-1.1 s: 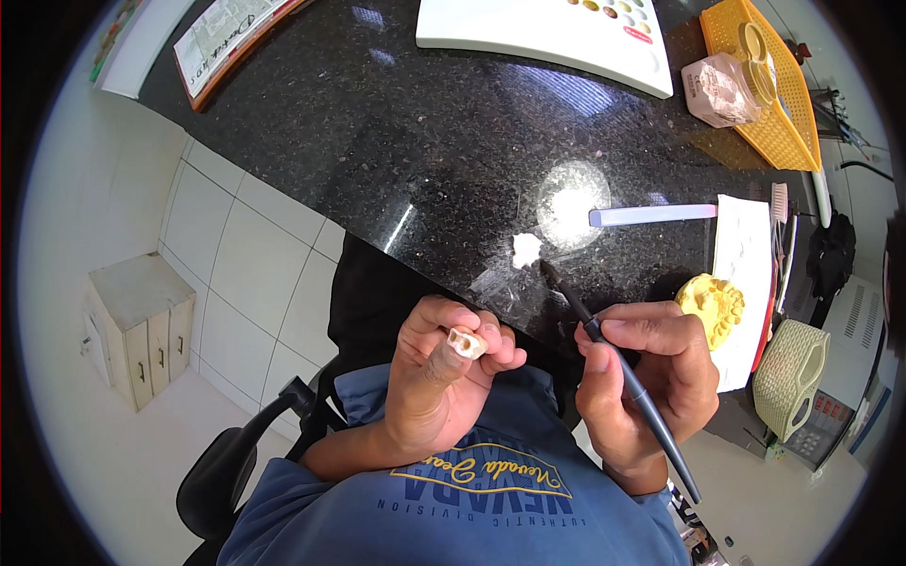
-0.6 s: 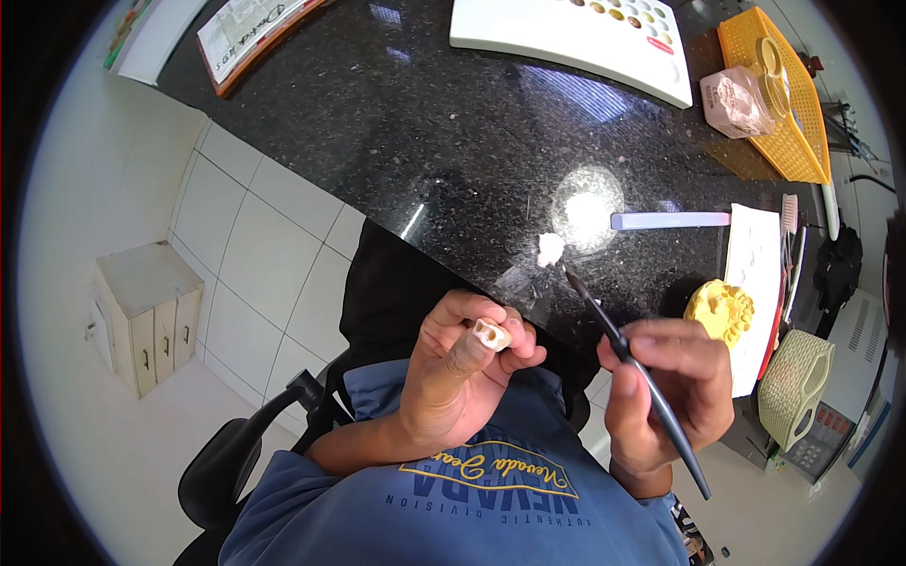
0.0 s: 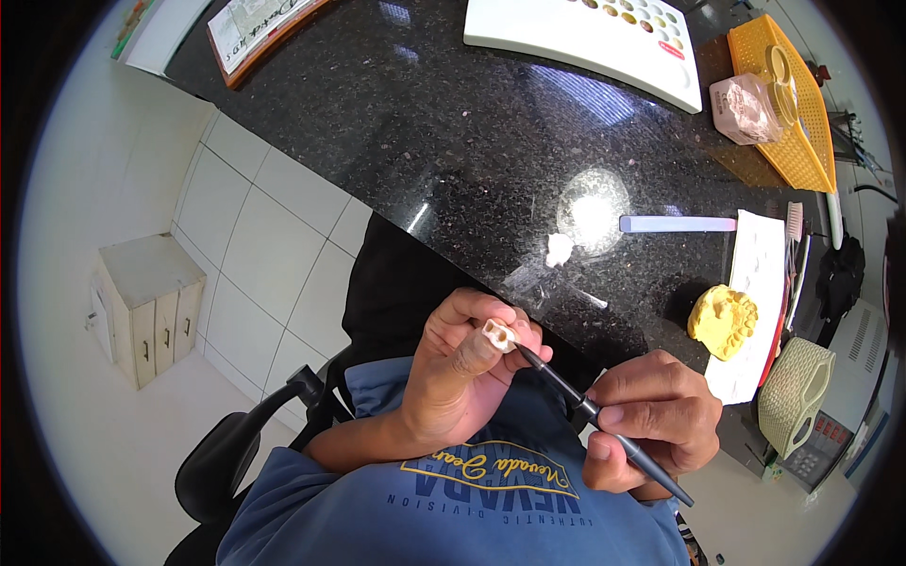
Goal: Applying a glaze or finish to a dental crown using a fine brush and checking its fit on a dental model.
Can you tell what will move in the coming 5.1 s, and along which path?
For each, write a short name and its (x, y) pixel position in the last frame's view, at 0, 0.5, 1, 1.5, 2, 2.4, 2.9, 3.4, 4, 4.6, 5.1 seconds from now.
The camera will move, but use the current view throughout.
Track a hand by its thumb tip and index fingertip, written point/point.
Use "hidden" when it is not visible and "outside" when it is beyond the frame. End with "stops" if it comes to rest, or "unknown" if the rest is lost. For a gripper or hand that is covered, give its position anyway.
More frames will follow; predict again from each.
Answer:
small ivory dental crown: (500, 335) (500, 336) (501, 337) (500, 337) (500, 337) (504, 341) (508, 345) (512, 343) stops
black fine-tipped brush: (603, 422) (603, 423) (601, 423) (599, 425) (662, 383) (646, 372) (648, 374) (645, 381) (615, 423) stops
right hand: (570, 431)/(606, 411) (574, 431)/(609, 411) (570, 432)/(605, 413) (569, 435)/(602, 416) (624, 363)/(656, 343) (608, 343)/(639, 330) (608, 345)/(641, 332) (618, 383)/(652, 358) (581, 431)/(618, 414) stops

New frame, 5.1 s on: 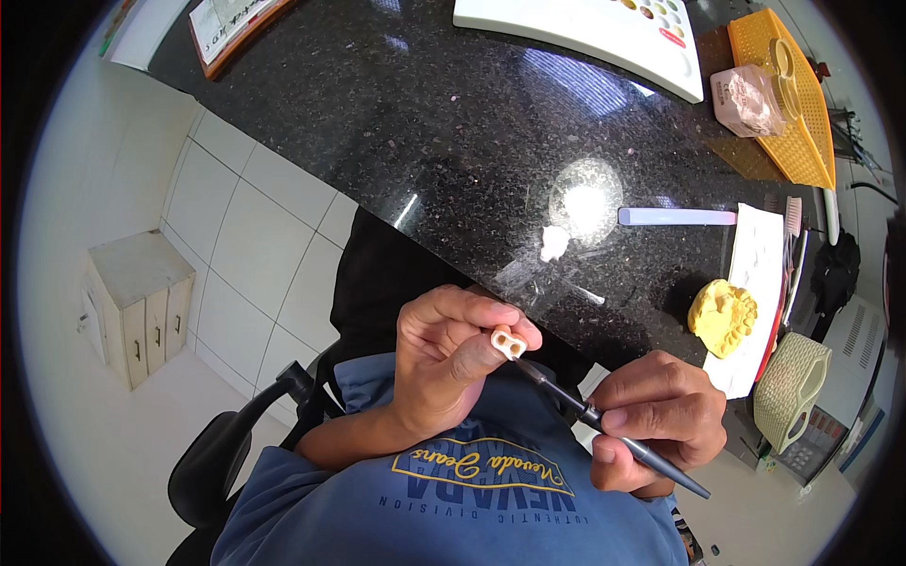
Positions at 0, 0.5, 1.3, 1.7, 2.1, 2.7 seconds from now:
black fine-tipped brush: (607, 426) (609, 422) (612, 422) (607, 428) (599, 430) (636, 429)
right hand: (575, 434)/(611, 416) (577, 431)/(615, 414) (579, 430)/(617, 413) (573, 437)/(614, 420) (564, 434)/(601, 415) (594, 452)/(634, 428)

